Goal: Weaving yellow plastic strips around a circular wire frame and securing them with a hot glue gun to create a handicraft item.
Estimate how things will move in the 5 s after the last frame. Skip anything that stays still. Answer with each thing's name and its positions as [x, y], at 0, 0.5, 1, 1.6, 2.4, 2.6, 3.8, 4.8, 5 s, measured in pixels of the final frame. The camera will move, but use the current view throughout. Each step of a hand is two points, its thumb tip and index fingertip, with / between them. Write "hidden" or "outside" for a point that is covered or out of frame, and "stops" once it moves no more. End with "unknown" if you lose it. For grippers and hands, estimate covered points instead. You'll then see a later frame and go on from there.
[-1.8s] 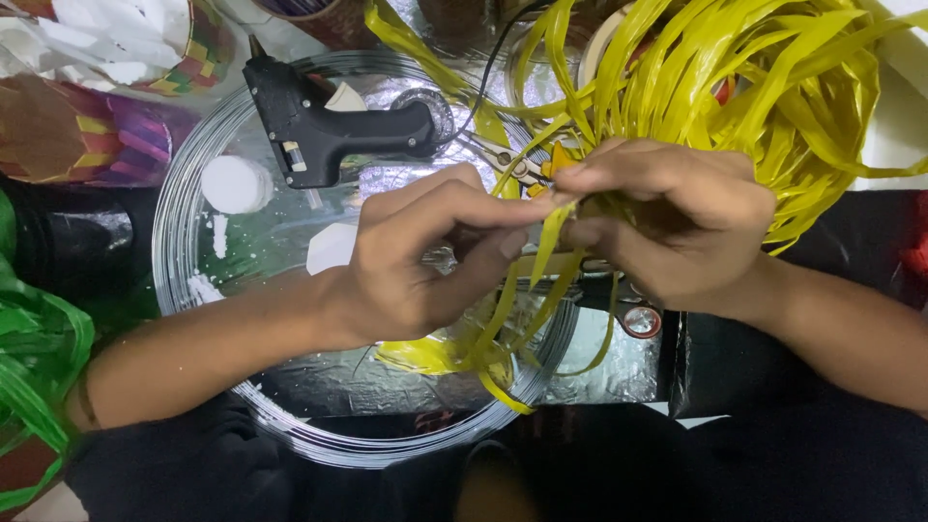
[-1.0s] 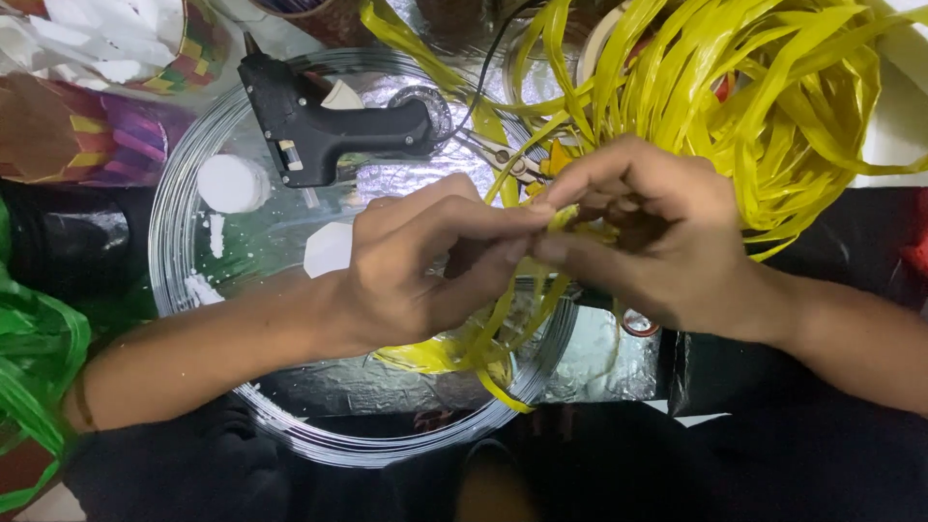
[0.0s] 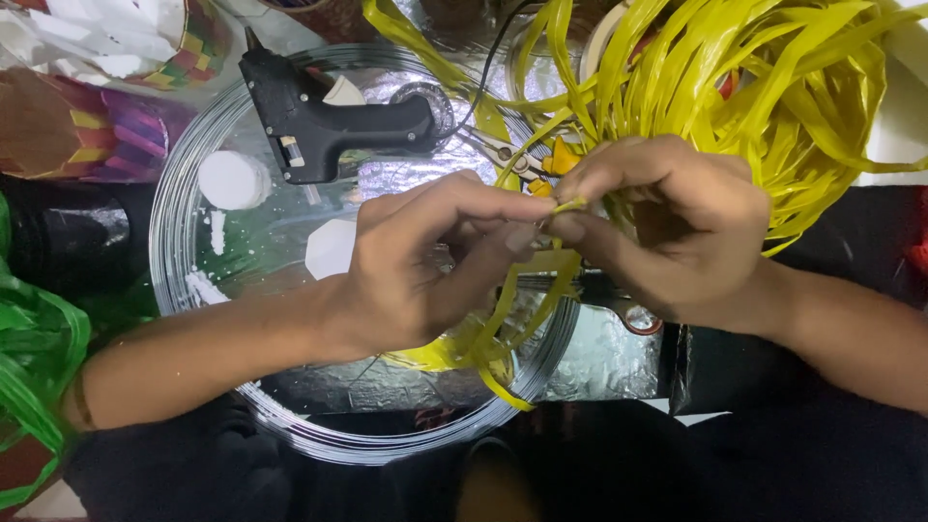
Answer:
thin wire wrapped with a yellow plastic strip: [566, 209] [570, 223] [579, 225] [659, 231] [619, 208] [625, 210] [554, 261] [552, 277] [544, 260]
left hand: [521, 237]/[538, 209] [538, 252]/[538, 224] [536, 253]/[563, 229] [516, 258]/[547, 262] [533, 277]/[492, 287] [534, 283]/[508, 277] [519, 273]/[537, 281] [523, 280]/[538, 270] [518, 259]/[538, 247]
right hand: [556, 221]/[573, 192] [570, 223]/[577, 212] [577, 224]/[585, 210] [649, 254]/[647, 212] [610, 229]/[629, 222] [619, 229]/[637, 216] [558, 253]/[562, 233] [556, 279]/[555, 248] [562, 260]/[564, 222]

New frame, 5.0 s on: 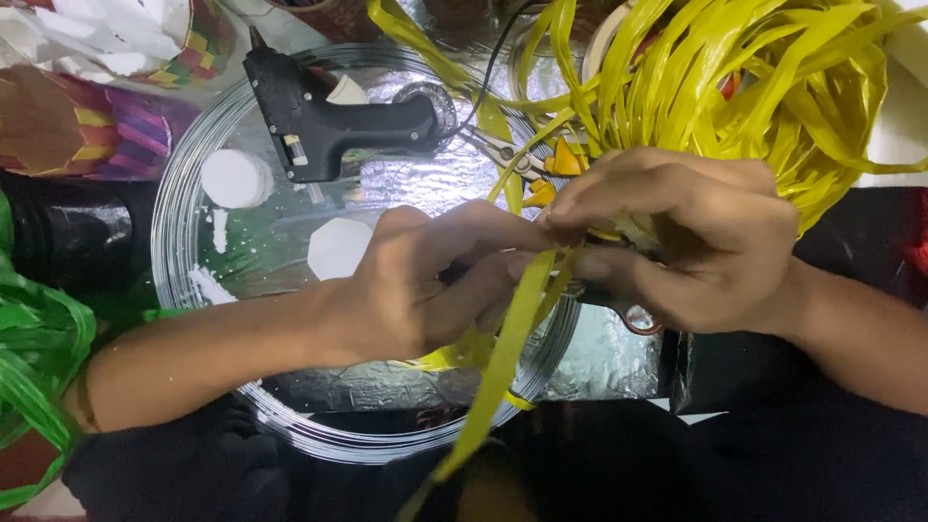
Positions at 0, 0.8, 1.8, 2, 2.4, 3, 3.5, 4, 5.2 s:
thin wire wrapped with a yellow plastic strip: [547, 258] [525, 230] [556, 221] [556, 220] [556, 242] [587, 254] [646, 233] [625, 259] [608, 309]
left hand: [520, 257]/[541, 246] [525, 242]/[551, 221] [516, 250]/[537, 218] [516, 259]/[505, 231] [511, 261]/[511, 244] [538, 270]/[539, 272] [542, 270]/[555, 300] [558, 314]/[573, 291] [542, 336]/[546, 372]
right hand: [564, 258]/[567, 221] [538, 227]/[535, 194] [546, 247]/[545, 219] [557, 226]/[562, 210] [557, 254]/[550, 236] [577, 256]/[570, 245] [628, 235]/[628, 222] [614, 266]/[613, 260] [584, 310]/[565, 316]

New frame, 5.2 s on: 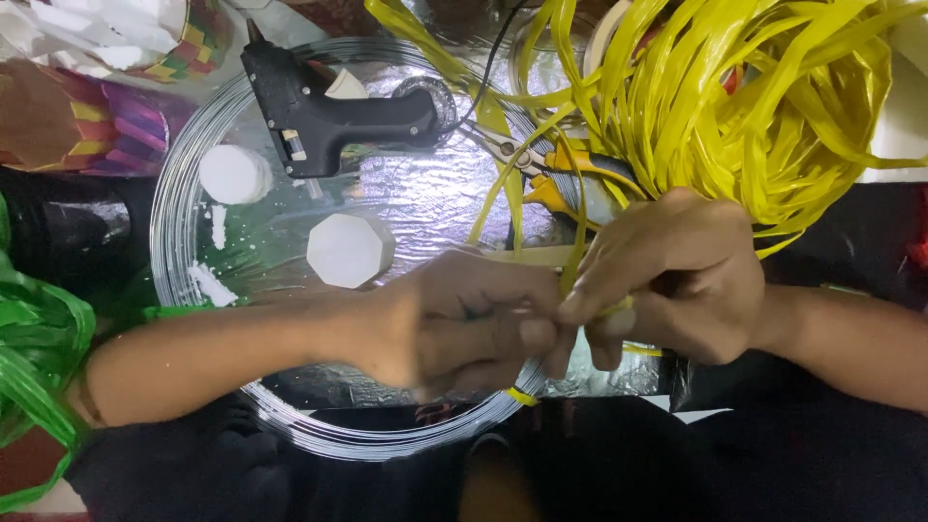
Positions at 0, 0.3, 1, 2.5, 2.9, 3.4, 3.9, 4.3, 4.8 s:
thin wire wrapped with a yellow plastic strip: [609, 307] [607, 290] [604, 258] [605, 274] [591, 251] [592, 290] [589, 258] [610, 176] [632, 274]
left hand: [543, 334]/[547, 370] [541, 342]/[543, 381] [526, 266]/[543, 266] [538, 306]/[552, 342] [524, 282]/[547, 287] [543, 318]/[562, 356] [546, 304]/[579, 328] [536, 238]/[560, 233] [536, 320]/[551, 378]
right hand: [585, 308]/[566, 315] [596, 297]/[572, 299] [593, 259]/[551, 247] [571, 287]/[564, 279] [570, 261]/[556, 247] [569, 306]/[550, 294] [563, 280]/[555, 279] [592, 192]/[592, 195] [594, 293]/[580, 285]

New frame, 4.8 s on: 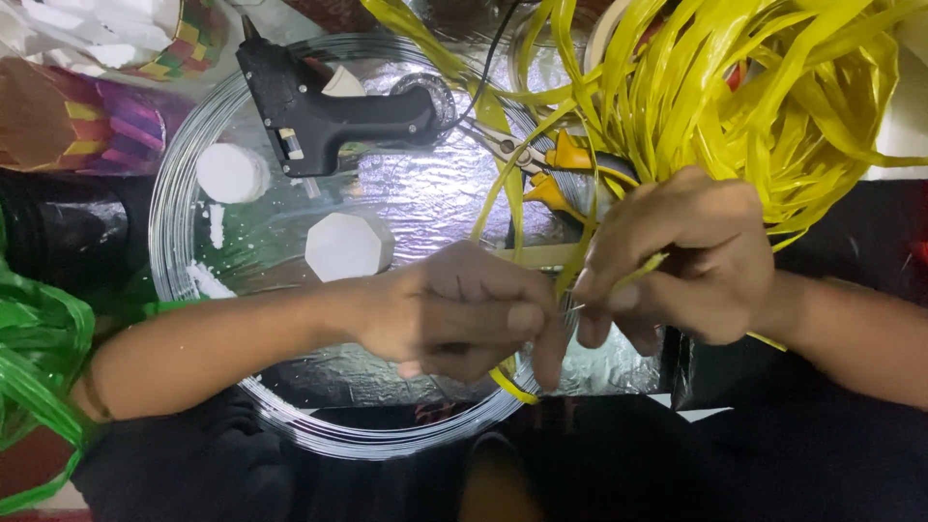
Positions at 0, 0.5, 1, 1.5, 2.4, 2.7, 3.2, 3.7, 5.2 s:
thin wire wrapped with a yellow plastic strip: [632, 276] [644, 269] [661, 225] [675, 277] [629, 165] [685, 171] [668, 313] [653, 244] [637, 313]
left hand: [534, 323]/[550, 381] [548, 316]/[576, 335] [558, 281]/[581, 263] [535, 305]/[551, 338] [605, 194]/[583, 172] [573, 279]/[583, 273] [568, 339]/[577, 352] [605, 316]/[600, 294] [585, 339]/[573, 326]
right hand: [593, 295]/[580, 286] [628, 293]/[614, 282] [638, 246]/[633, 272] [635, 289]/[623, 284] [678, 116]/[700, 139] [661, 196]/[657, 195] [621, 341]/[612, 330] [627, 262]/[647, 238] [575, 280]/[573, 243]

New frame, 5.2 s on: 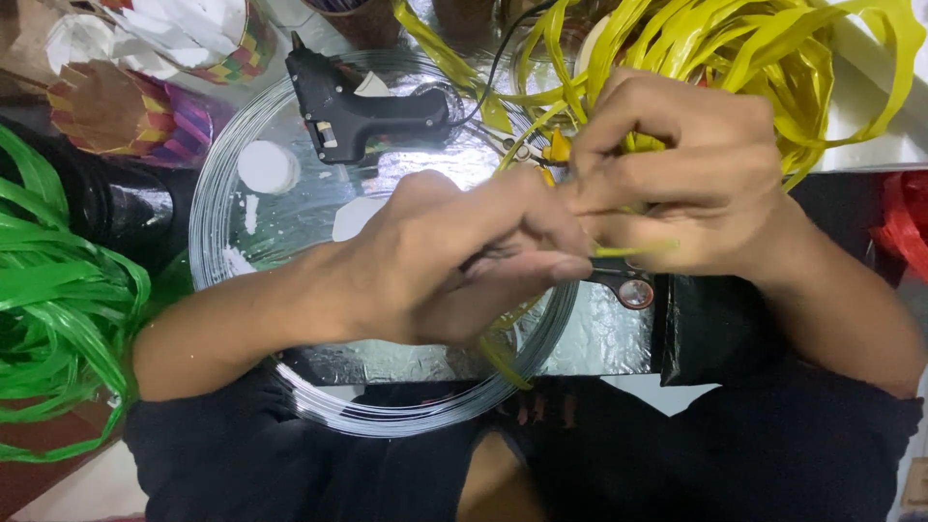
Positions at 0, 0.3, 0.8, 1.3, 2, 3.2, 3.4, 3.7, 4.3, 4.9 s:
thin wire wrapped with a yellow plastic strip: [616, 251] [615, 249] [601, 211] [596, 223] [610, 250] [577, 230] [579, 228] [584, 244] [588, 252] [569, 252]
left hand: [573, 269]/[563, 259] [577, 264]/[620, 186] [573, 239]/[582, 233] [578, 240]/[566, 242] [577, 257]/[555, 274] [566, 253]/[536, 256] [571, 239]/[570, 217] [561, 255]/[556, 262] [544, 238]/[553, 245] [549, 229]/[548, 236]
right hand: [565, 228]/[563, 204] [550, 260]/[560, 253] [590, 235]/[586, 161] [656, 245]/[614, 214] [634, 265]/[750, 278] [661, 242]/[603, 214] [664, 265]/[596, 211] [667, 311]/[596, 237] [634, 285]/[590, 246] [608, 288]/[578, 249]

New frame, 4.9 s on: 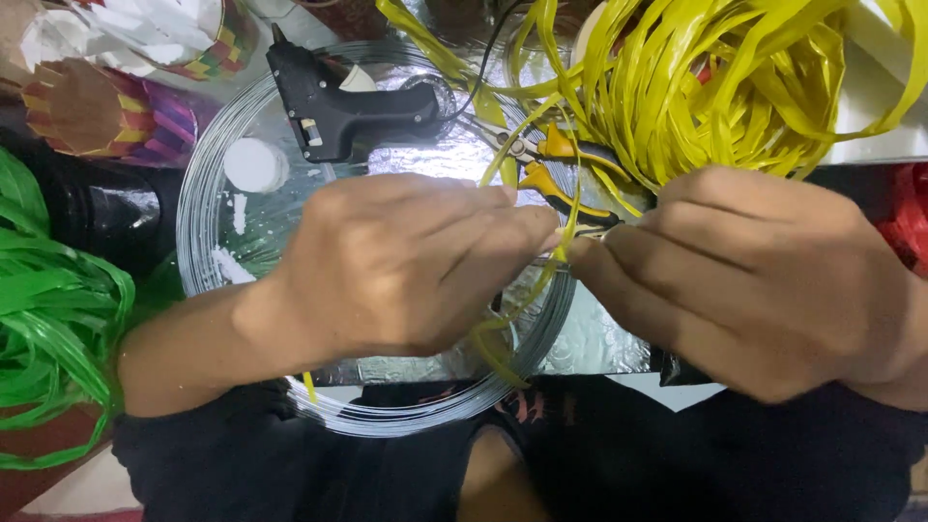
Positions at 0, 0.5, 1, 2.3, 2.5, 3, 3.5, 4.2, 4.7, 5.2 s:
thin wire wrapped with a yellow plastic strip: [561, 254] [579, 255] [600, 219] [572, 221] [568, 216] [562, 206] [565, 218] [573, 199] [580, 202] [637, 159]
left hand: [539, 229]/[539, 237] [558, 273]/[559, 279] [565, 245]/[567, 248] [541, 214]/[530, 222] [531, 215]/[482, 269] [534, 223]/[529, 215] [525, 227]/[506, 236] [549, 230]/[548, 228] [554, 234]/[544, 241] [550, 335]/[569, 251]
right hand: [602, 290]/[571, 250] [649, 307]/[584, 247] [807, 239]/[777, 217] [630, 191]/[601, 231] [623, 190]/[610, 220] [574, 203]/[589, 194] [605, 225]/[590, 199] [594, 199]/[590, 188] [561, 210]/[589, 192] [622, 144]/[633, 137]

